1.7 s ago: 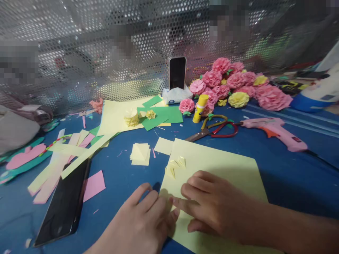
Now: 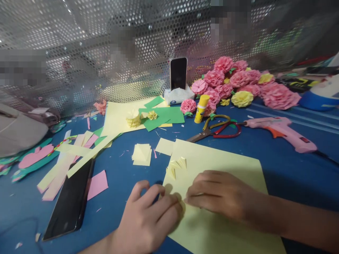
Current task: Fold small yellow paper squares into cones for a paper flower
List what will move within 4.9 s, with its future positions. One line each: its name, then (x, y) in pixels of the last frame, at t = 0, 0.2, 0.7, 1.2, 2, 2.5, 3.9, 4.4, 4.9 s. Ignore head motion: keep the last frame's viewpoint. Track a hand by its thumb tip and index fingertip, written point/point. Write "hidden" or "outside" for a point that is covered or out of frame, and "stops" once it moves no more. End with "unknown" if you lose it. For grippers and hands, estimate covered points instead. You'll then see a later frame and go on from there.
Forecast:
small yellow paper square: (183, 207) (186, 207) (185, 205) (184, 204) (189, 207) (180, 205) (183, 217) stops
left hand: (176, 206)/(182, 206) (177, 209)/(181, 205) (178, 209)/(184, 208) (177, 207)/(186, 207) (183, 225)/(187, 212) (179, 203)/(179, 200) (173, 212)/(185, 221) (176, 224)/(183, 225) (177, 225)/(184, 226)
right hand: (202, 202)/(188, 205) (202, 203)/(187, 203) (201, 202)/(187, 201) (200, 221)/(187, 206) (211, 210)/(197, 201) (190, 201)/(194, 206) (197, 219)/(188, 221) (198, 220)/(191, 220) (198, 223)/(193, 224)

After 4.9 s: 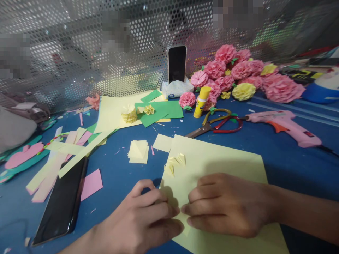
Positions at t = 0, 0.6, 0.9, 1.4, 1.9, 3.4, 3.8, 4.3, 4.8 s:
small yellow paper square: (183, 219) (176, 218) (172, 219) (185, 221) (170, 203) (177, 211) (171, 207) (181, 214) (176, 202)
left hand: (176, 226)/(183, 227) (176, 229)/(175, 227) (180, 232)/(170, 228) (178, 227)/(187, 213) (170, 208)/(171, 195) (179, 221)/(177, 222) (173, 217)/(182, 219) (161, 216)/(183, 224) (163, 216)/(172, 210)
right hand: (199, 225)/(193, 224) (190, 238)/(174, 212) (170, 235)/(183, 215) (215, 226)/(210, 225) (178, 205)/(192, 213) (198, 225)/(185, 217) (173, 221)/(168, 212) (213, 218)/(194, 212) (184, 195)/(193, 200)

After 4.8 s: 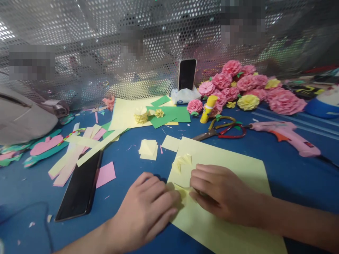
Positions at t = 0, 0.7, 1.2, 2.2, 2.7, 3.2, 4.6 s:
small yellow paper square: (183, 194) (189, 204) (186, 189) (184, 196) (184, 194) (186, 197) (192, 198)
left hand: (172, 203)/(180, 200) (183, 209)/(188, 202) (181, 207)/(186, 198) (187, 227)/(185, 212) (186, 218)/(187, 203) (185, 231)/(185, 212) (184, 211)/(185, 203)
right hand: (190, 190)/(198, 195) (192, 195)/(202, 200) (193, 186)/(203, 192) (190, 202)/(192, 197) (191, 194)/(186, 190) (200, 206)/(207, 218) (195, 190)/(196, 197)

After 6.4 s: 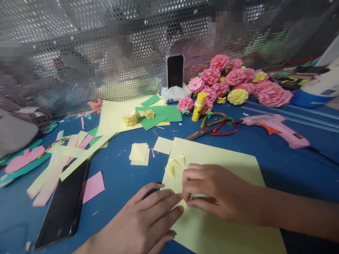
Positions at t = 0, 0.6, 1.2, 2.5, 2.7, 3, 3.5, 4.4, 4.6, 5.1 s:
left hand: (177, 231)/(182, 209) (176, 230)/(183, 210) (177, 227)/(185, 209) (177, 227)/(185, 206) (177, 222)/(184, 208) (176, 224)/(184, 211) (174, 229)/(185, 210) (185, 217)/(173, 203) (180, 203)/(173, 204) (178, 203)/(175, 210)
right hand: (188, 198)/(190, 203) (184, 194)/(188, 198) (184, 192)/(188, 197) (183, 193)/(186, 196) (190, 203)/(192, 204) (193, 204)/(192, 205) (193, 192)/(197, 195) (189, 201)/(190, 201) (187, 204)/(189, 203) (184, 201)/(185, 193)

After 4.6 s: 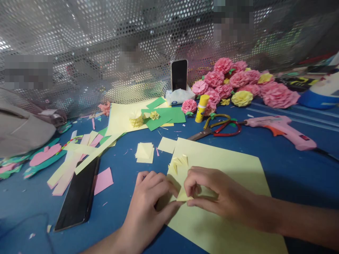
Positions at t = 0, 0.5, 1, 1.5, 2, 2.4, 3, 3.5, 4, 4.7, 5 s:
small yellow paper square: (183, 195) (185, 193) (185, 194) (188, 209) (192, 204) (189, 200) (191, 199) (192, 200) (188, 199) stops
left hand: (182, 198)/(175, 198) (180, 197)/(177, 204) (178, 195)/(176, 203) (176, 202)/(182, 215) (185, 212)/(185, 213) (187, 211)/(192, 208) (179, 209)/(187, 203) (178, 204)/(188, 204) (180, 205)/(184, 206) (184, 215)/(184, 203) (183, 215)/(183, 207)
right hand: (188, 199)/(190, 197) (186, 196)/(187, 189) (185, 197)/(188, 193) (190, 214)/(180, 201) (192, 198)/(193, 200) (192, 197)/(191, 197) (185, 190)/(187, 197) (187, 189)/(190, 198) (190, 193)/(194, 199) (192, 193)/(196, 200) unknown

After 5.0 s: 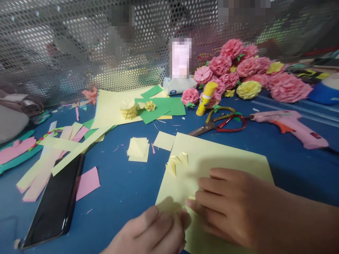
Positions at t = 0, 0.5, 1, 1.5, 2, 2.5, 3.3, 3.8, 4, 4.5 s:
small yellow paper square: (188, 205) (191, 206) (194, 204) (199, 208) (198, 203) (198, 205) (199, 206) (196, 202) (198, 203) (199, 205)
left hand: (185, 229)/(183, 215) (187, 231)/(187, 209) (192, 236)/(192, 207) (189, 237)/(195, 209) (189, 235)/(196, 214) (191, 237)/(199, 213) (193, 236)/(199, 216) (191, 232)/(199, 215) (191, 230)/(198, 215) (191, 239)/(202, 222)

